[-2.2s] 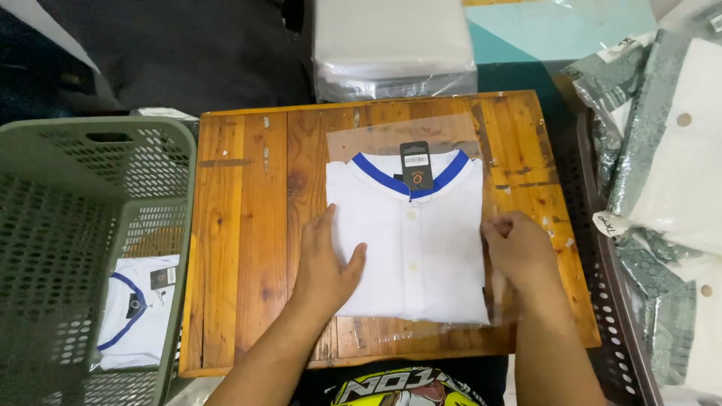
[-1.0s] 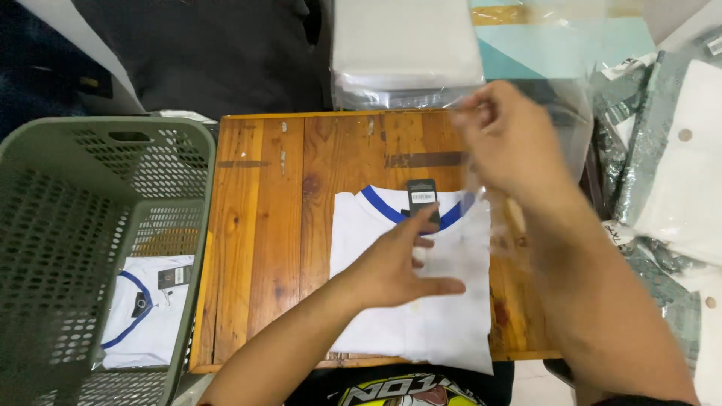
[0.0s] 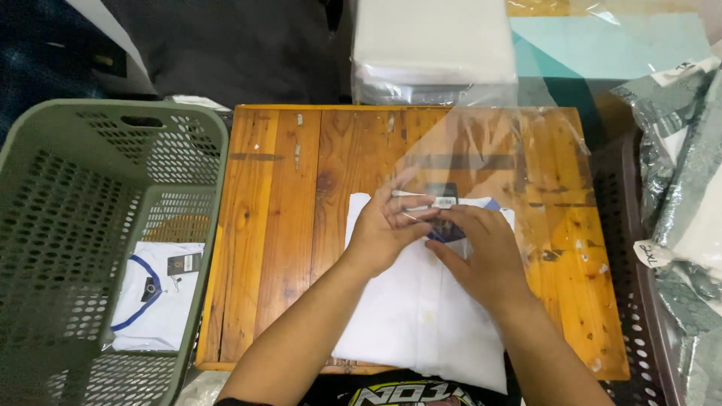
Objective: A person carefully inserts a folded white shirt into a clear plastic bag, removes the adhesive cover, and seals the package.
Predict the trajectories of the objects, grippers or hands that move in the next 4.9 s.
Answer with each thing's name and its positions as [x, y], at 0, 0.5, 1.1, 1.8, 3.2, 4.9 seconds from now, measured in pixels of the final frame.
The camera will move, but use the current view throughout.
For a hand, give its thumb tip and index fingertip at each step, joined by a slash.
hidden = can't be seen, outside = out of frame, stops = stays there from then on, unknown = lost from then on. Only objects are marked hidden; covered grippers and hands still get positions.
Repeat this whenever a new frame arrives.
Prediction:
clear plastic bag: [494, 152] [491, 151] [559, 138] [516, 182] [414, 104] [421, 104]
left hand: [429, 229]/[410, 172] [424, 220]/[416, 189] [364, 217]/[430, 172] [410, 182]/[413, 166] [375, 160]/[372, 140] [381, 184]/[385, 162]
right hand: [432, 244]/[440, 216] [444, 228]/[445, 229] [556, 195]/[533, 195] [538, 218]/[537, 211] [447, 194]/[444, 166] outside/[416, 370]

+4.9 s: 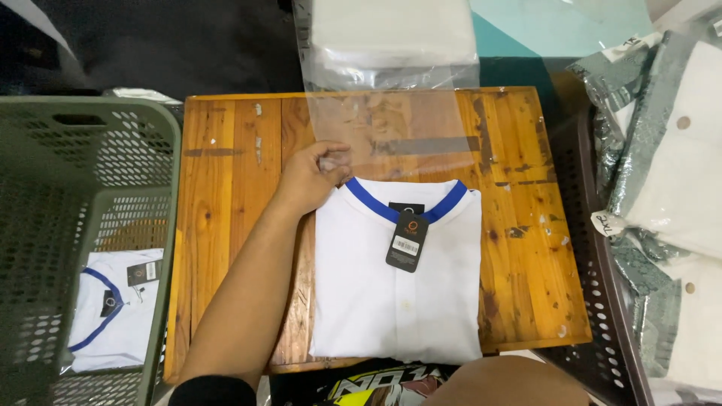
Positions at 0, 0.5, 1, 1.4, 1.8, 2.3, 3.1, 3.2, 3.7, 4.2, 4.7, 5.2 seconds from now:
folded white shirt with blue collar: [398, 271] [400, 274] [402, 271] [440, 252] [427, 256] [439, 262] [457, 262] [462, 261] [466, 258] [460, 261] [448, 265] [433, 259]
clear plastic bag: [386, 90] [365, 102] [372, 97] [371, 98] [373, 98] [379, 116] [363, 123] [363, 125] [366, 125] [367, 112] [378, 121] [380, 113]
left hand: [351, 175]/[353, 153] [345, 198]/[331, 168] [352, 217]/[340, 166] [365, 214]/[359, 182] [360, 223]/[354, 196] [382, 209]/[368, 183] [353, 210]/[353, 190] [353, 212]/[354, 193] [369, 237]/[367, 213] [365, 190]/[368, 186] [378, 207]/[378, 194] [376, 199]/[385, 179]
right hand: outside/[396, 365] [457, 224]/[499, 202] [447, 214]/[471, 190] [467, 186]/[465, 147] [449, 183]/[447, 150] [346, 257]/[405, 203] [426, 229]/[446, 213] [433, 227]/[452, 212] [443, 222]/[462, 210] [439, 233]/[460, 218] [419, 231]/[437, 214] [399, 220]/[413, 194]

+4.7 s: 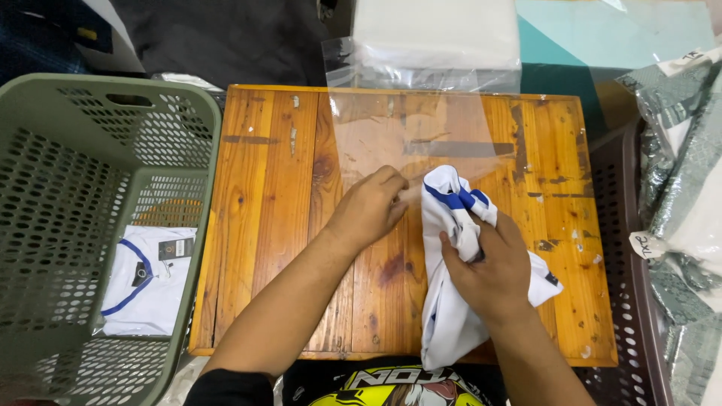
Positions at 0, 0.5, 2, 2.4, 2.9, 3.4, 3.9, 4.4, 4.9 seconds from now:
folded white shirt with blue collar: [470, 268] [455, 261] [442, 247] [440, 246] [437, 246] [429, 242] stops
clear plastic bag: [412, 118] [416, 110] [419, 78] [425, 86] [432, 92] [444, 96] [463, 110] [477, 130] [468, 141]
left hand: [404, 205]/[406, 192] [404, 196]/[414, 176] [392, 186]/[394, 155] [375, 179]/[382, 163] [363, 189]/[359, 133] [378, 185]/[365, 144] [381, 188]/[368, 134] [382, 179]/[362, 144] [372, 191]/[353, 165]
right hand: [445, 231]/[465, 216] [425, 219]/[442, 194] [471, 173]/[484, 147] [479, 181]/[481, 159] [483, 185]/[491, 161] [390, 186]/[391, 164] [384, 185]/[379, 181] [388, 184]/[381, 182] [386, 194]/[379, 193]

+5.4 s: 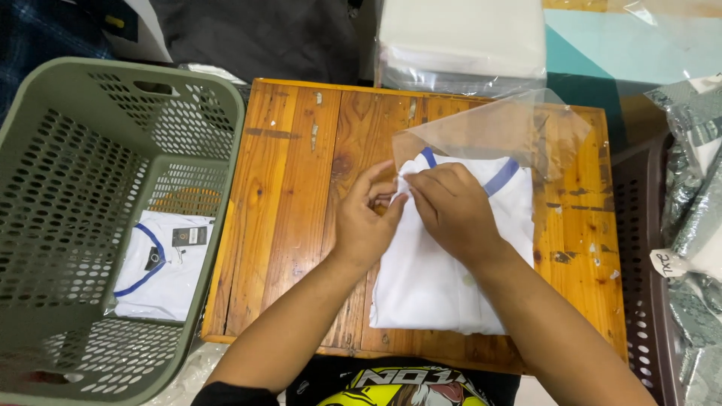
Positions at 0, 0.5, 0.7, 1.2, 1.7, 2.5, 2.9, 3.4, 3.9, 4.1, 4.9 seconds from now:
folded white shirt with blue collar: [453, 244] [452, 243] [451, 241] [454, 243] [455, 243] [429, 280] [427, 286] [428, 291] [431, 278] [430, 287] [430, 295]
clear plastic bag: [493, 149] [488, 146] [490, 141] [483, 133] [468, 128] [470, 172] [460, 183] [459, 189] [453, 152] [447, 164] [432, 243]
left hand: [402, 198]/[387, 161] [397, 196]/[383, 169] [386, 211]/[383, 155] [401, 185]/[391, 168] [401, 181]/[390, 172] [400, 213]/[396, 186] [388, 238]/[386, 210] [388, 256]/[380, 234] [384, 225]/[384, 217] [383, 235]/[384, 227] [370, 314]/[371, 297]
right hand: [412, 186]/[405, 183] [414, 204]/[403, 203] [417, 217]/[411, 204] [481, 163]/[492, 112] [517, 164]/[548, 154] [496, 229]/[493, 215] [483, 248]/[481, 238] [484, 256]/[477, 252] [491, 210]/[490, 202] [484, 221]/[486, 210] [485, 300]/[476, 279]

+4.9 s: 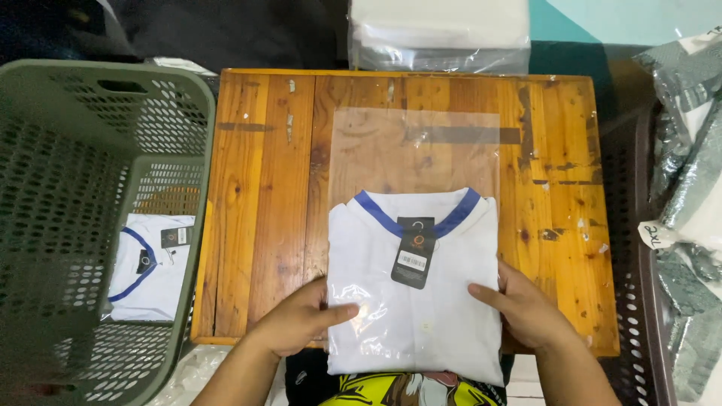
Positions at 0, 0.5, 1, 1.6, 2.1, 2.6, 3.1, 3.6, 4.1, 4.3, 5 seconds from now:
folded white shirt with blue collar: [414, 284] [420, 200] [414, 195] [414, 197] [415, 197] [417, 196] [433, 187] [436, 195] [437, 200] [436, 199] [428, 186]
clear plastic bag: [414, 231] [427, 136] [417, 144] [419, 148] [421, 150] [421, 150] [426, 149] [427, 156] stops
left hand: [354, 307]/[357, 289] [360, 220]/[347, 197] [363, 265]/[331, 201] [407, 303]/[410, 249] [380, 284]/[366, 221] [377, 282]/[338, 207] [354, 217]/[345, 191] [368, 204]/[392, 193] [376, 208]/[393, 194] [377, 202]/[397, 196] [384, 217]/[400, 205]
right hand: [470, 285]/[462, 263] [470, 207]/[488, 179] [439, 264]/[485, 204] [407, 309]/[413, 255] [436, 290]/[466, 233] [449, 279]/[494, 218] [494, 249]/[517, 222] [476, 250]/[468, 231] [471, 247]/[467, 233] [458, 246]/[457, 228] [454, 242]/[463, 225]

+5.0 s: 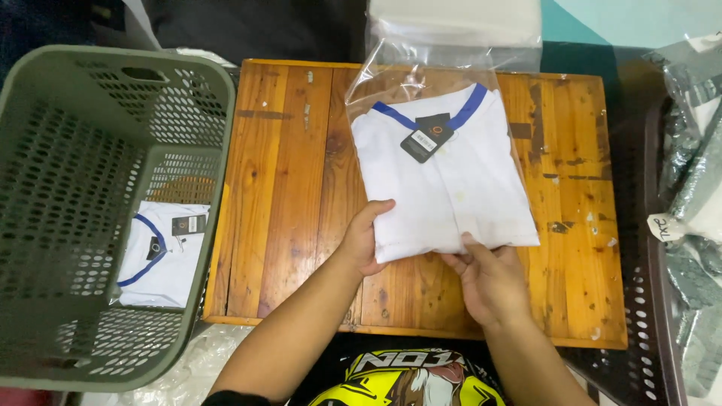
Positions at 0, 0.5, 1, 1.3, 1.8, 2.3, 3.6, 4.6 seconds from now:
folded white shirt with blue collar: [442, 174] [434, 156] [428, 137] [425, 135] [435, 159] [458, 177] [427, 158] [417, 151]
clear plastic bag: [438, 144] [434, 147] [431, 144] [430, 150] [438, 174] [461, 192] [430, 178] [420, 174]
left hand: [398, 202]/[414, 193] [391, 204]/[411, 191] [397, 212]/[426, 204] [395, 202]/[394, 189] [412, 228]/[400, 197] [436, 261]/[434, 221] [395, 260]/[378, 224] [426, 267]/[447, 247]
right hand: [467, 227]/[475, 213] [459, 215]/[476, 196] [454, 191]/[462, 182] [456, 178]/[458, 180] [461, 226]/[466, 224] [485, 244]/[492, 243] [446, 235]/[447, 213] [416, 228]/[404, 190]

